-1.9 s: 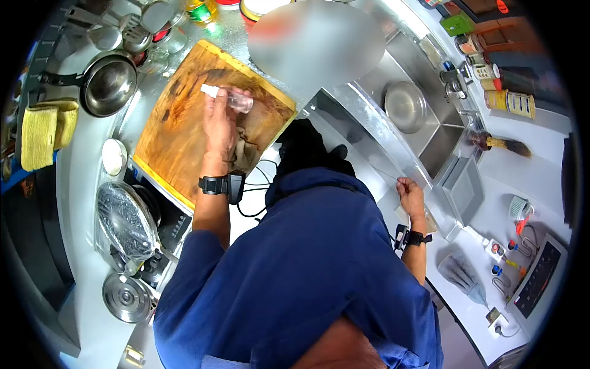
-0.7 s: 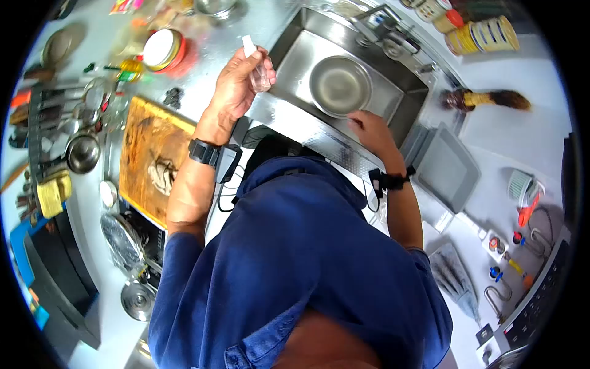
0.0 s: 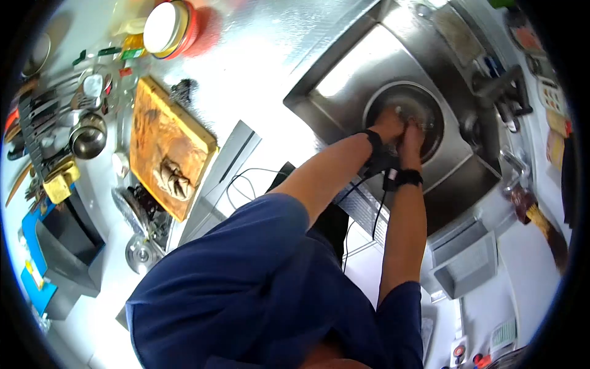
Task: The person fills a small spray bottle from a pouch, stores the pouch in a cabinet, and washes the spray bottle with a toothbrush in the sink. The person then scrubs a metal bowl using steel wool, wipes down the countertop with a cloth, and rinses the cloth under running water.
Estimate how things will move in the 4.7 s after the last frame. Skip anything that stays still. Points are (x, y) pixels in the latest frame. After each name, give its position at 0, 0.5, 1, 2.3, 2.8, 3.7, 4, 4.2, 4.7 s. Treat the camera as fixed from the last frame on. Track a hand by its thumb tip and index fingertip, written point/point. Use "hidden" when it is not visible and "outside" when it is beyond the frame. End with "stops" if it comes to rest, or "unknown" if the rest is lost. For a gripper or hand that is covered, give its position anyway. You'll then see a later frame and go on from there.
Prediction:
small clear spray bottle with white nozzle: (401, 118) (410, 120) hidden (403, 135) (433, 171) (481, 191) (488, 192) stops
left hand: (403, 120)/(397, 113) (409, 116)/(405, 118) (403, 110)/(402, 107) (401, 99)/(418, 124) (443, 165)/(464, 147) (493, 178)/(494, 187) (500, 178)/(501, 189) stops
right hand: (406, 116)/(408, 116) (413, 121)/(409, 119) (414, 128)/(413, 127) (423, 151)/(414, 134) (438, 184)/(430, 156) (528, 167)/(526, 162) (528, 173)/(527, 165) (526, 168)/(523, 160) (527, 167)/(523, 159)

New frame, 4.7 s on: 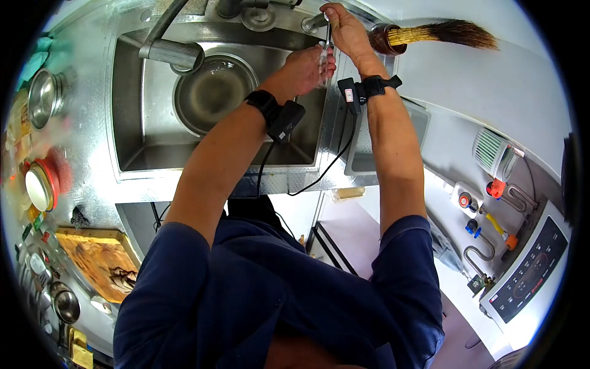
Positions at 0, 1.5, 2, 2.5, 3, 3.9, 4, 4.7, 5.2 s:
small clear spray bottle with white nozzle: (324, 65) (196, 281) (86, 341) (73, 300) (76, 284) (90, 273) (89, 264) (95, 295) (97, 298)
left hand: (321, 46)/(331, 53) (139, 310)/(216, 265) (76, 355)/(75, 340) (64, 294)/(59, 289) (59, 277)/(59, 269) (70, 282)/(67, 269) (71, 273)/(72, 253) (65, 310)/(65, 282) (63, 310)/(71, 283)
right hand: (328, 10)/(323, 9) (223, 285)/(242, 252) (123, 338)/(109, 345) (104, 313)/(84, 307) (101, 297)/(79, 286) (115, 282)/(94, 244) (113, 277)/(93, 240) (120, 301)/(98, 272) (119, 300)/(105, 283)

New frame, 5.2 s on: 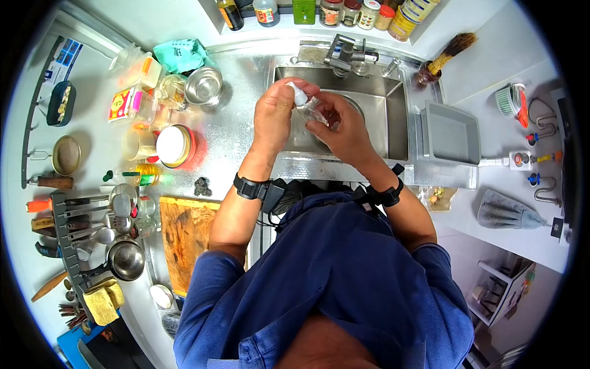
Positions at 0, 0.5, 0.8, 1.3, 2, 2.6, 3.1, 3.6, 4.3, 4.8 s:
small clear spray bottle with white nozzle: (308, 103) (306, 102) (301, 98) (304, 99) (329, 79) (336, 71) (346, 81) (347, 84) (344, 84) (347, 93)
left hand: (286, 85)/(302, 84) (276, 86)/(297, 81) (275, 87)/(297, 80) (284, 90)/(307, 82) (321, 74)/(344, 79) (347, 79)/(338, 70) (355, 90)/(345, 74) (354, 97)/(348, 84) (349, 101)/(339, 89) (351, 108)/(339, 98)
right hand: (310, 126)/(318, 101) (310, 118)/(316, 100) (318, 107)/(308, 105) (321, 89)/(298, 112) (350, 71)/(337, 106) (357, 87)/(359, 90) (349, 68)/(353, 78) (349, 77)/(346, 80) (349, 85)/(350, 89) (354, 87)/(354, 100)

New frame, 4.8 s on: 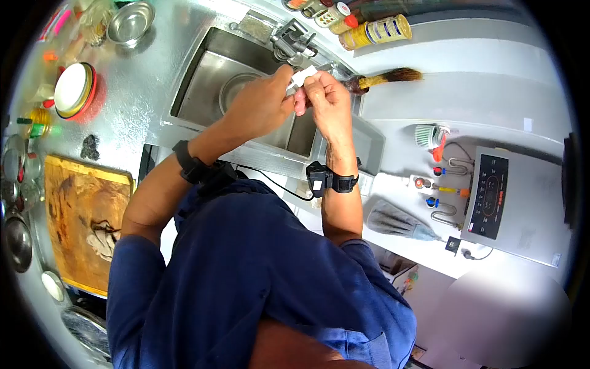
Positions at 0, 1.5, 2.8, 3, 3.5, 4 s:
small clear spray bottle with white nozzle: (298, 81) (255, 92) stops
blue and white toothbrush: hidden (325, 37) (325, 37) (325, 37) (316, 39) (350, 46)
left hand: (295, 97)/(286, 83) (259, 89)/(259, 93) (264, 88)/(265, 93) (263, 90)/(263, 95) (257, 87)/(259, 94) (258, 84)/(265, 85)
right hand: (310, 78)/(302, 90) (321, 54)/(319, 52) (340, 50)/(340, 51) (313, 48)/(312, 48) (309, 50)/(308, 51) (343, 55)/(343, 55)

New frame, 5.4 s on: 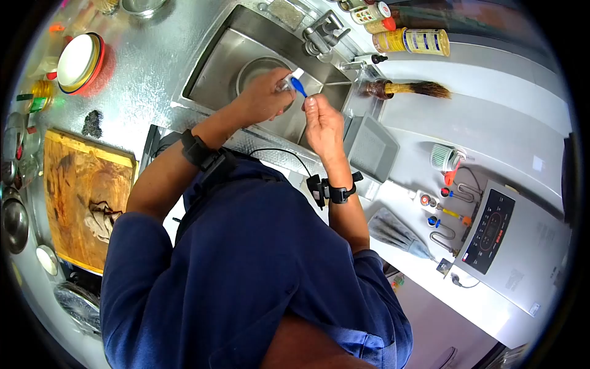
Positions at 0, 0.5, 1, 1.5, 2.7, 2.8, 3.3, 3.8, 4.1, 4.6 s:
blue and white toothbrush: (305, 95) (292, 92) (279, 88) (288, 81) (314, 75) (316, 77) (303, 83) (314, 77) (327, 75) (314, 82)
left hand: (294, 94)/(295, 78) (293, 98)/(295, 83) (285, 95)/(281, 83) (286, 91)/(287, 84) (290, 83)/(291, 85) (288, 79)/(290, 81) (284, 70)/(292, 83) (278, 64)/(298, 80) (284, 64)/(303, 81) (283, 70)/(293, 87)
right hand: (309, 99)/(307, 106) (304, 90)/(308, 101) (295, 89)/(303, 101) (297, 89)/(305, 100) (318, 80)/(320, 94) (322, 81)/(322, 96) (304, 88)/(313, 99) (314, 84)/(320, 98) (326, 79)/(328, 94) (308, 88)/(315, 98)

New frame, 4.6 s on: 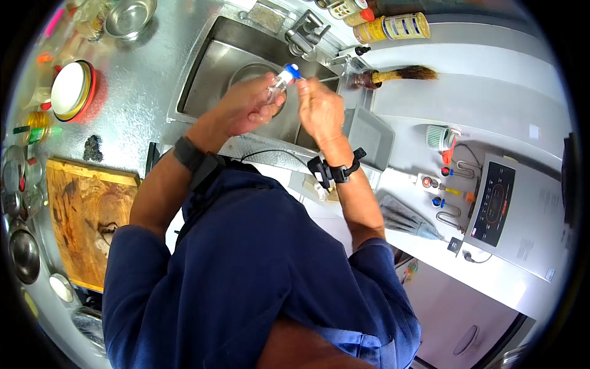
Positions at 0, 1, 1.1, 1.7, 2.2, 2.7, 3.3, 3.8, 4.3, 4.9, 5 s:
small clear spray bottle with white nozzle: (278, 86) (272, 81) (274, 84) (269, 75) (223, 82) (236, 89) (240, 88) (242, 87) (238, 92) stops
blue and white toothbrush: (300, 80) (317, 73) (319, 73) (289, 88) (269, 97) (254, 87) (256, 89) (257, 90) (256, 93) (261, 91) (252, 94)
left hand: (271, 74)/(282, 88) (268, 66)/(292, 76) (270, 68)/(293, 75) (265, 64)/(282, 81) (230, 75)/(230, 77) (242, 82)/(241, 84) (263, 91)/(258, 86) (244, 100)/(238, 97) (241, 97)/(234, 92) (247, 92)/(239, 85) (246, 96)/(239, 90)
right hand: (296, 88)/(304, 96) (314, 74)/(316, 89) (317, 74)/(318, 89) (291, 87)/(298, 98) (265, 98)/(263, 100) (255, 89)/(256, 88) (267, 97)/(268, 91) (260, 98)/(260, 95) (258, 101)/(259, 100) (261, 98)/(263, 97) (254, 107)/(255, 109)

